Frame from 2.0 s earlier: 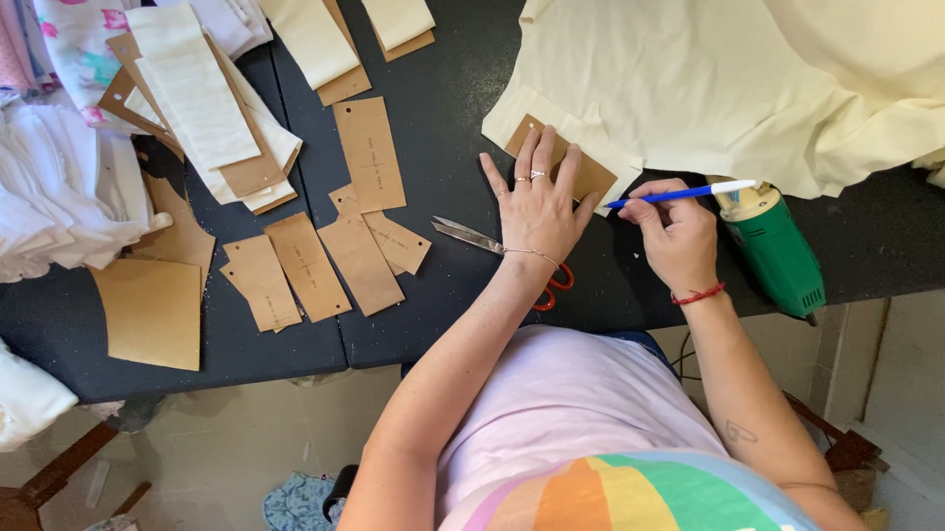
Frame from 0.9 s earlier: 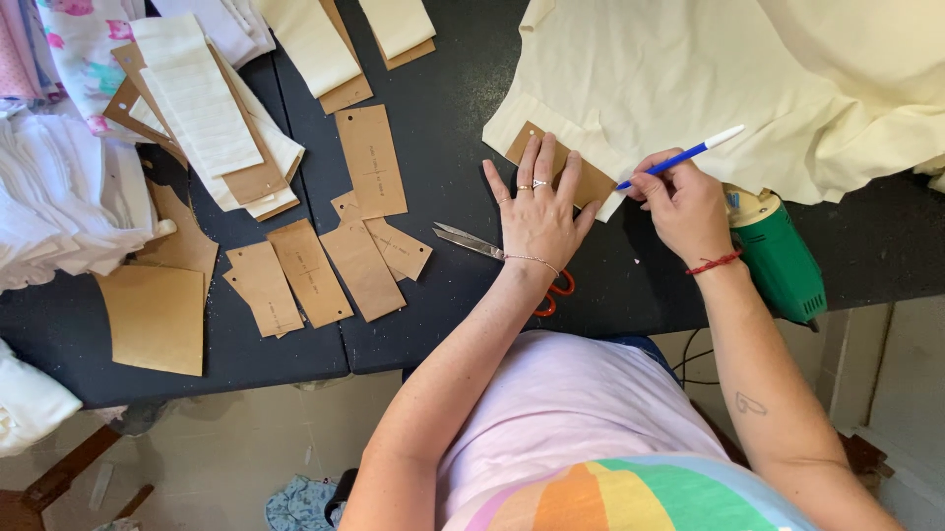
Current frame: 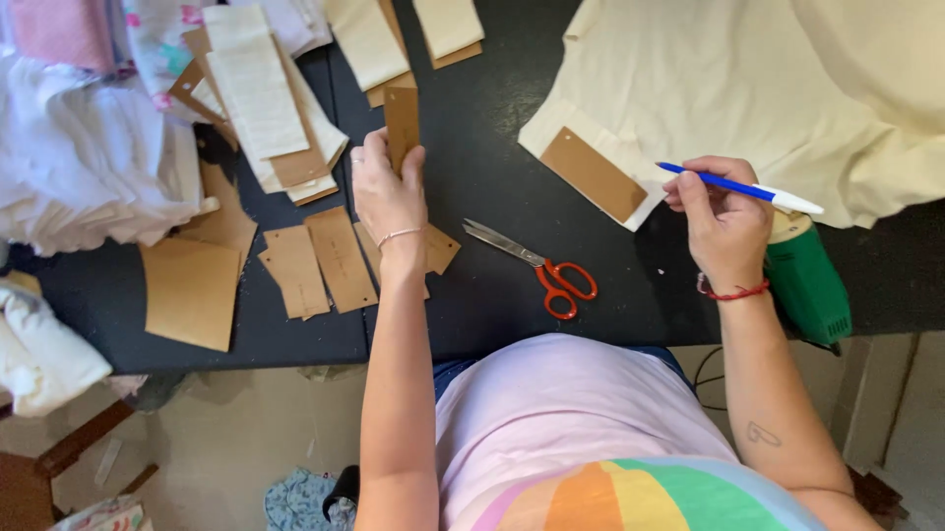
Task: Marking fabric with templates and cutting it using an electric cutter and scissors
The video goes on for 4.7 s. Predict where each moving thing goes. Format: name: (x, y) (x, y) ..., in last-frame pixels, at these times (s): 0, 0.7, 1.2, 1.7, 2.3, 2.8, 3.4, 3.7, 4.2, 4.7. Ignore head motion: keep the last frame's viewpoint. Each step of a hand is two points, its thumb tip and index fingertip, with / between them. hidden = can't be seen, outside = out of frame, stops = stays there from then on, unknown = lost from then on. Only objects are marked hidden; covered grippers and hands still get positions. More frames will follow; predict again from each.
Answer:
blue pen with white end: (738, 187) (666, 189) (660, 189) (656, 189) (742, 184) (636, 153) (700, 195) (611, 110) (624, 92) (689, 267)
brown cardboard template with writing: (402, 127) (594, 175) stops
left hand: (425, 154)/(393, 132) (534, 170)/(538, 141) (592, 190)/(604, 175) (597, 190)/(603, 173) (606, 192)/(604, 178) (607, 193)/(603, 178) (609, 195)/(602, 177) (608, 199)/(600, 179) (608, 200)/(601, 180) (590, 194)/(565, 123)
right hand: (689, 172)/(689, 167) (633, 177)/(645, 164) (630, 175)/(641, 165) (624, 175)/(635, 171) (719, 143)/(708, 140) (602, 141)/(605, 130) (659, 175)/(663, 164) (568, 135)/(568, 129) (582, 117)/(580, 112) (683, 293)/(698, 289)

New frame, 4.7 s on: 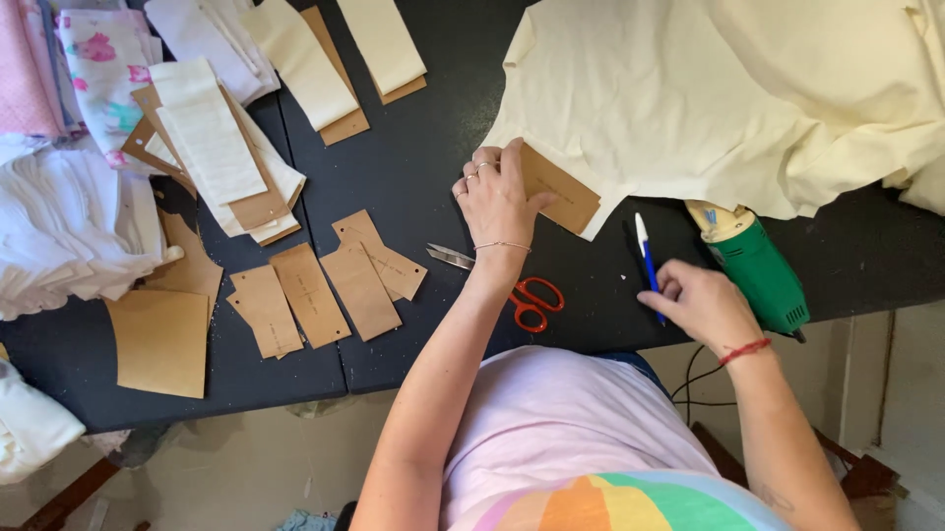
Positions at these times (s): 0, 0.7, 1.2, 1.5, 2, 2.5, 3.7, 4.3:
blue pen with white end: (650, 267) (678, 287) stops
green electric fabric cutter: (750, 265) (742, 252) (749, 345) (650, 361) (574, 304) (571, 287) (674, 240) (673, 213)
plain brown cardboard template: hidden (551, 192) (391, 168) (357, 181) stops
brown cardboard template with writing: (549, 189) (361, 234) stops
left hand: (549, 205)/(516, 140) (501, 181)/(476, 167) (392, 190)/(347, 163) (540, 281)/(538, 274) (550, 229)/(564, 208) (547, 228)/(564, 217) stops
right hand: (646, 294)/(661, 288) (721, 274)/(770, 226) (724, 361)/(769, 337) (614, 352)/(634, 332) (545, 291)/(590, 296) (544, 265)/(585, 283) (652, 268)/(667, 225) (659, 248)/(669, 203)

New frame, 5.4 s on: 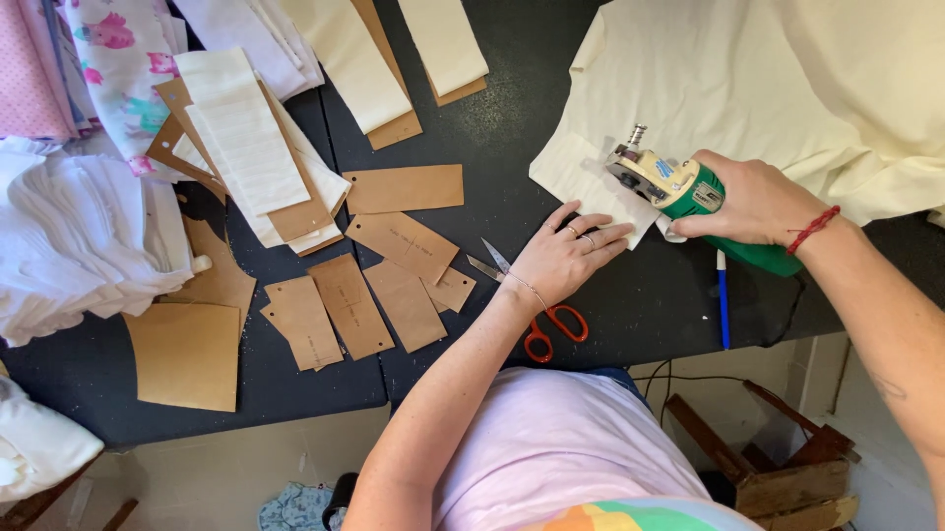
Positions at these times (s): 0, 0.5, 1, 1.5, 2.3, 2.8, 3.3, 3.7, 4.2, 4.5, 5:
green electric fabric cutter: (694, 199) (660, 170) (637, 147) (695, 273) (552, 300) (552, 281) (563, 255) (572, 241) (756, 341) (785, 323) (784, 305)
rectangular cream fabric piece: hidden (589, 190) (592, 187) (600, 196) (595, 206) (604, 210) stops
small cream fabric scrap: hidden hidden hidden hidden hidden hidden (528, 182) (528, 186) (535, 197) (539, 200) hidden
left hand: (603, 249)/(627, 240) (603, 249)/(627, 240) (609, 251)/(626, 241) (529, 204)/(540, 197) (503, 217)/(523, 203) (501, 216)/(519, 203) (497, 216)/(516, 202) (499, 218)/(519, 205) (519, 218)/(518, 208) (528, 207)/(526, 210) (659, 209)/(656, 186)
right hand: (671, 236)/(690, 187) (640, 206)/(660, 160) (605, 190)/(630, 133) (657, 286)/(699, 242) (509, 284)/(554, 290) (512, 256)/(552, 269) (520, 221)/(559, 235) (528, 214)/(567, 224) (716, 339)/(777, 341) (748, 321)/(826, 333) (752, 304)/(831, 309)

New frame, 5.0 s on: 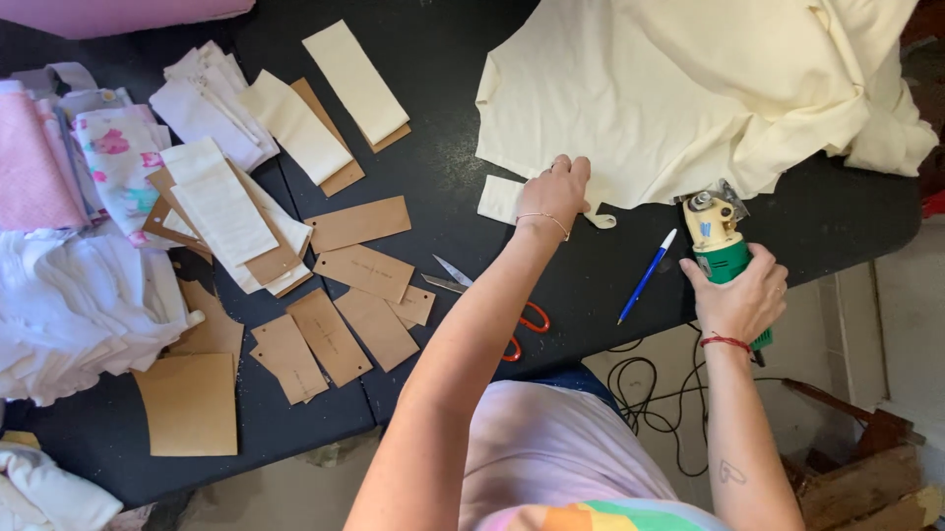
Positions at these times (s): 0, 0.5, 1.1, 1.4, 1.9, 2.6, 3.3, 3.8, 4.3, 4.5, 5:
red-handled scissors: (495, 305) (494, 305) (509, 309) (645, 337) (637, 213) (647, 236) (624, 215) (621, 215) (616, 223) (615, 220) (617, 248)
rectangular cream fabric piece: (514, 202) (514, 202) (514, 202) (514, 202) (514, 202) (514, 202) (514, 202) (514, 202) (539, 204) (541, 203) (431, 254)
thin cream fabric strip: (600, 217) (590, 224) (574, 262) (571, 260) (577, 269) (379, 416) hidden hidden hidden hidden hidden
left hand: (587, 199)/(578, 180) (586, 238)/(575, 221) (569, 268)/(575, 257) (565, 270)/(572, 258) (573, 280)/(578, 270) (372, 422)/(368, 414) (316, 472)/(308, 477) (417, 364)/(418, 361) (524, 191)/(518, 162) (522, 188)/(524, 178) (433, 259)/(437, 233)
right hand: (688, 265)/(754, 253) (520, 340)/(515, 301) (530, 336)/(525, 306) (658, 374)/(645, 353) (655, 230)/(638, 244) (634, 272)/(640, 249) (589, 250)/(592, 232) (556, 218)/(587, 215) (615, 270)/(630, 252) (608, 273)/(632, 241) (608, 288)/(605, 259)

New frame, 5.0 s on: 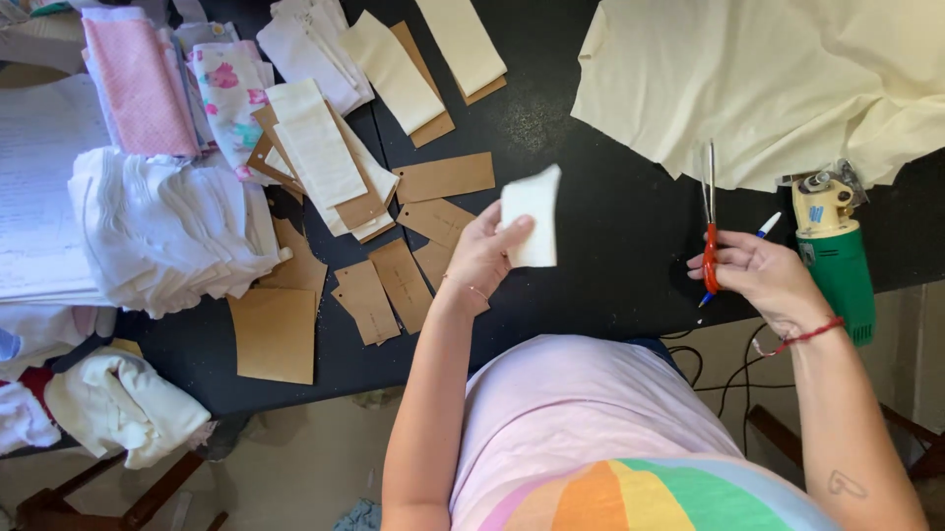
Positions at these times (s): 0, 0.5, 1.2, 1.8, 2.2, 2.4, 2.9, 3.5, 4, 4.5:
red-handled scissors: (710, 230) (591, 331) (582, 308) (598, 295) (603, 288) (602, 277) (610, 262) (619, 240) (613, 273) (609, 280)
rectangular cream fabric piece: (530, 218) (461, 187) (500, 207) (535, 217) (552, 220) (548, 222) (562, 219) (566, 249) (454, 196) (452, 186)
left hand: (532, 223)/(531, 198) (464, 202)/(443, 165) (511, 227)/(491, 186) (550, 239)/(528, 204) (560, 243)/(543, 216) (561, 244)/(544, 220) (578, 257)/(566, 232) (570, 270)/(564, 235) (450, 201)/(458, 164) (435, 194)/(426, 171)
right hand: (702, 271)/(701, 240) (622, 398)/(593, 363) (671, 380)/(554, 324) (675, 354)/(563, 311) (669, 339)/(573, 309) (686, 325)/(571, 304) (698, 314)/(576, 292) (649, 286)/(589, 270) (597, 308)/(602, 284) (596, 317)/(607, 296)

